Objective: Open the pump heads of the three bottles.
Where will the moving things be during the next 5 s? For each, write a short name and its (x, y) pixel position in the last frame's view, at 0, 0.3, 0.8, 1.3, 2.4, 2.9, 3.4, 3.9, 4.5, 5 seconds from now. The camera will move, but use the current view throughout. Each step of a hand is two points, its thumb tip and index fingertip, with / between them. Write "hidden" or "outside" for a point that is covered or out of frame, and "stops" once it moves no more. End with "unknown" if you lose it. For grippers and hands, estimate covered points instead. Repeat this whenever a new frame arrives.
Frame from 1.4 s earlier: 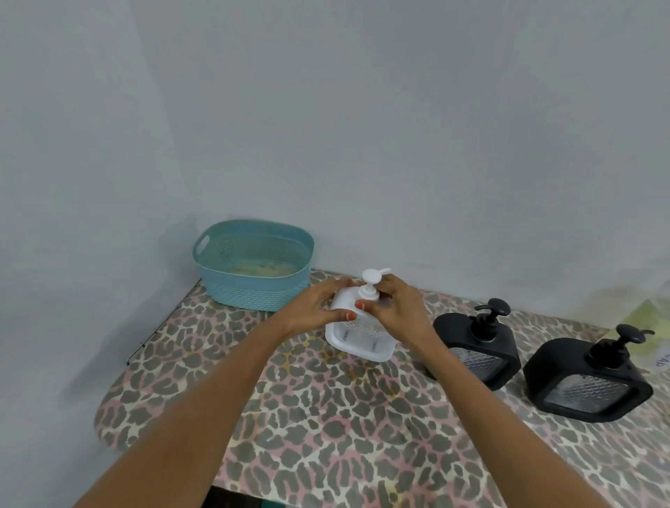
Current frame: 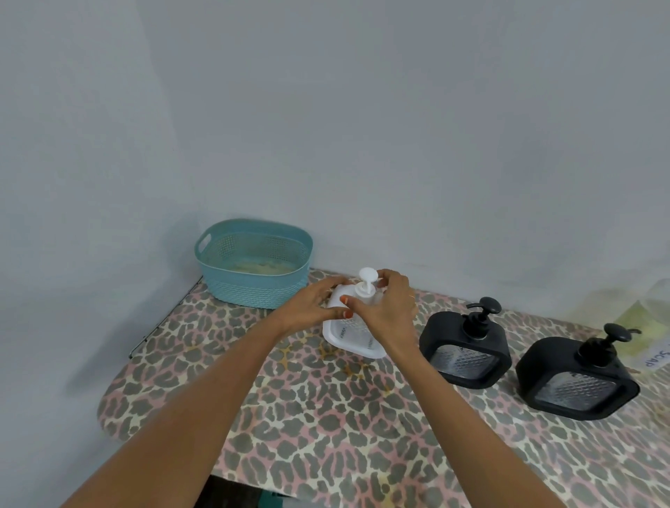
white pump head: (365, 288) (365, 288) (365, 287) (366, 281) (350, 356) (341, 387) (342, 391) (342, 391) hidden hidden
left hand: (351, 311)/(348, 278) (352, 310)/(349, 278) (351, 311)/(348, 278) (351, 311)/(347, 280) (353, 309)/(352, 279) (353, 310)/(351, 279) (357, 302)/(349, 269) (429, 329)/(422, 290) (461, 348)/(455, 306) (461, 348)/(459, 309)
right hand: (345, 295)/(372, 272) (357, 296)/(373, 271) (355, 294)/(372, 272) (359, 284)/(366, 271) (343, 350)/(349, 346) (332, 380)/(334, 390) (355, 379)/(359, 387) (466, 336)/(476, 333) (457, 317)/(472, 318) (462, 329)/(468, 310)

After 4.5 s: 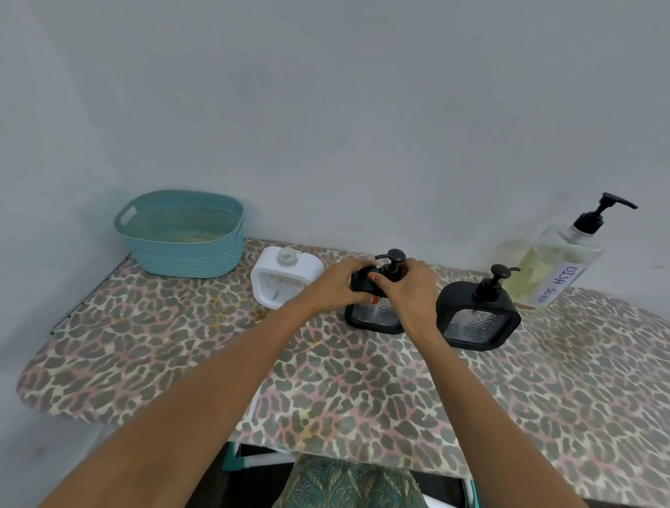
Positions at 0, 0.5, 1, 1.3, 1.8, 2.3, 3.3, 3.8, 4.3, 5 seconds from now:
black pump head with short tube: (392, 271) (392, 271) (390, 271) (388, 271) (390, 272) (390, 270) (414, 222) (407, 303) (376, 357) (375, 359)
right hand: (372, 270)/(387, 270) (377, 280)/(385, 264) (379, 277)/(387, 264) (371, 271)/(395, 263) (369, 269)/(396, 261) (373, 273)/(398, 259) (401, 222)/(418, 209) (394, 295)/(415, 299) (362, 345)/(379, 358) (370, 339)/(385, 349)

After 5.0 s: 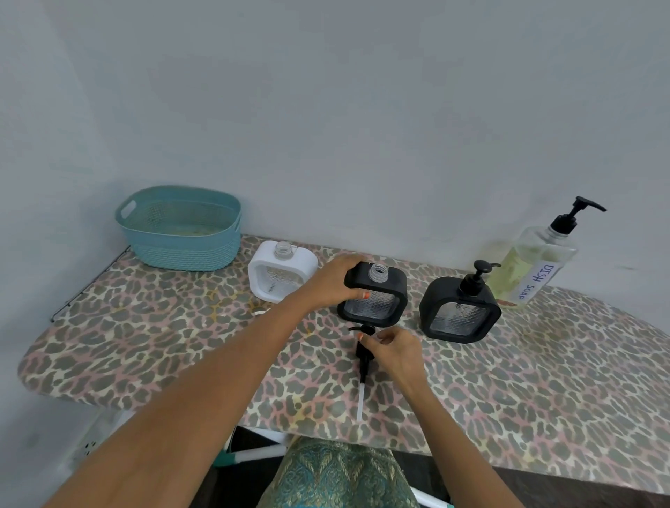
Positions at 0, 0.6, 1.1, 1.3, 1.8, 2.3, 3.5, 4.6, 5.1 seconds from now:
black pump head with short tube: (472, 283) (472, 283) (475, 282) (473, 283) (474, 282) (472, 283) (472, 280) (473, 282) (485, 266)
left hand: (369, 291)/(367, 256) (427, 278)/(421, 242) (458, 305)/(451, 290) (458, 305)/(455, 280) stops
right hand: (361, 329)/(375, 339) (470, 281)/(482, 286) (457, 279)/(476, 275) (458, 279)/(471, 280) (461, 287)/(468, 280) (457, 282)/(471, 279) (458, 285)/(474, 274) (454, 281)/(477, 279) (478, 269)/(486, 257)

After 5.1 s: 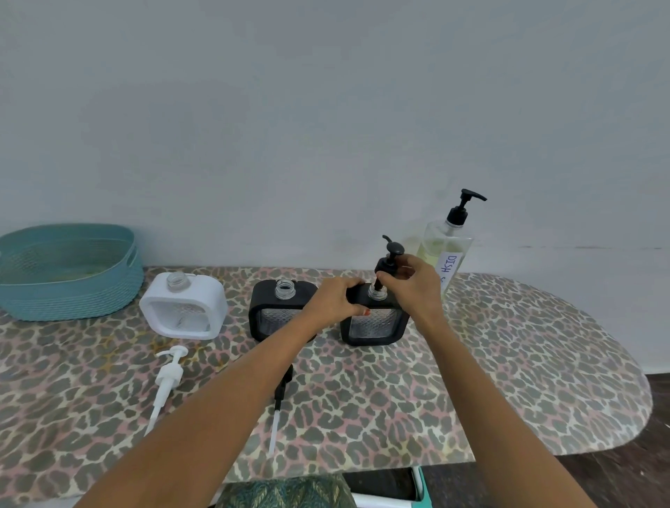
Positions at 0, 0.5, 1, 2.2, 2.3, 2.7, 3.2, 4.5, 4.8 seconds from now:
black pump head with short tube: (386, 267) (409, 230) (402, 319) (383, 371) stops
clear dish soap bottle: (442, 259) (442, 259) (442, 259) (442, 259) (442, 259) (442, 259) (443, 258) (406, 298) (355, 352)
black pump head with long tube: (456, 216) (456, 216) (456, 216) (456, 216) (456, 216) (456, 216) (457, 215) (428, 193) (369, 257)
left hand: (369, 311)/(366, 281) (370, 312)/(366, 280) (371, 310)/(365, 279) (372, 308)/(363, 277) (376, 300)/(361, 267) (411, 269)/(398, 245) (449, 244)/(422, 206) (409, 253)/(389, 198) (356, 310)/(341, 252)
right hand: (379, 272)/(387, 258) (402, 235)/(411, 213) (397, 324)/(399, 307) (388, 361)/(389, 351) (395, 356)/(397, 347) (442, 296)/(453, 287) (431, 278)/(442, 250) (389, 299)/(404, 265) (350, 348)/(364, 316)

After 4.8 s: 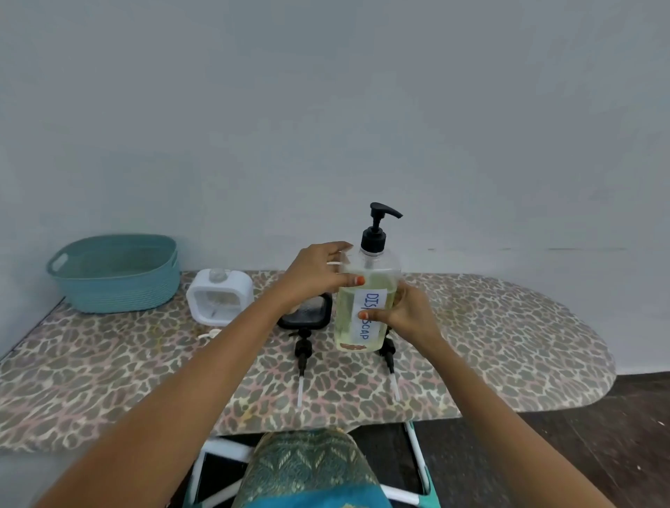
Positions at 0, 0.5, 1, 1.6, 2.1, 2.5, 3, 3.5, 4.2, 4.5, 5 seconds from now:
clear dish soap bottle: (365, 303) (351, 333) stops
black pump head with long tube: (373, 240) (358, 282) (358, 283) (358, 278) (357, 278) (354, 271) stops
left hand: (365, 280)/(351, 243) (350, 322)/(339, 283) (351, 322)/(342, 285) (366, 314)/(352, 280) (366, 317)/(351, 276) (366, 316)/(352, 282) stops
right hand: (360, 315)/(369, 292) (348, 351)/(357, 323) (346, 341)/(362, 295) (342, 283)/(356, 273) (346, 293)/(349, 280) (342, 280)/(357, 258) (343, 284)/(357, 265) (344, 285)/(353, 270) (342, 284)/(357, 266) (346, 284)/(352, 264) (344, 283)/(345, 262)

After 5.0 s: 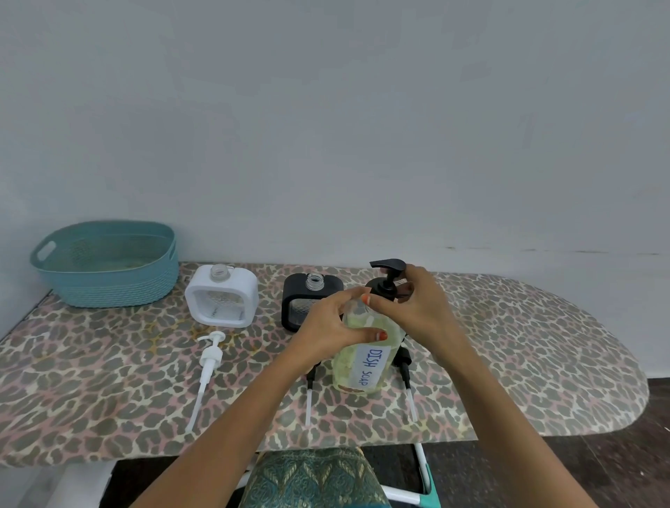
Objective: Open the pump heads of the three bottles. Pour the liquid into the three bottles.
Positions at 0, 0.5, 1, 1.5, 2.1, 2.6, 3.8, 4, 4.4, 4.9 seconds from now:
black pump head with long tube: (382, 289) (436, 253) (509, 247) (572, 232) (614, 254) (580, 354) (541, 388) stops
left hand: (392, 336)/(370, 288) (386, 337)/(368, 289) (392, 339)/(373, 288) (397, 343)/(376, 291) (387, 342)/(380, 292) (386, 339)/(376, 292) (386, 338)/(375, 288) (390, 338)/(381, 290) (392, 335)/(381, 291) (233, 277)/(219, 251)
right hand: (365, 294)/(367, 270) (418, 257)/(428, 244) (501, 241)/(505, 234) (582, 227)/(569, 214) (644, 243)/(613, 235) (579, 338)/(570, 345) (470, 345)/(476, 343) (402, 350)/(415, 314) (354, 362)/(371, 310) (355, 364)/(364, 333)

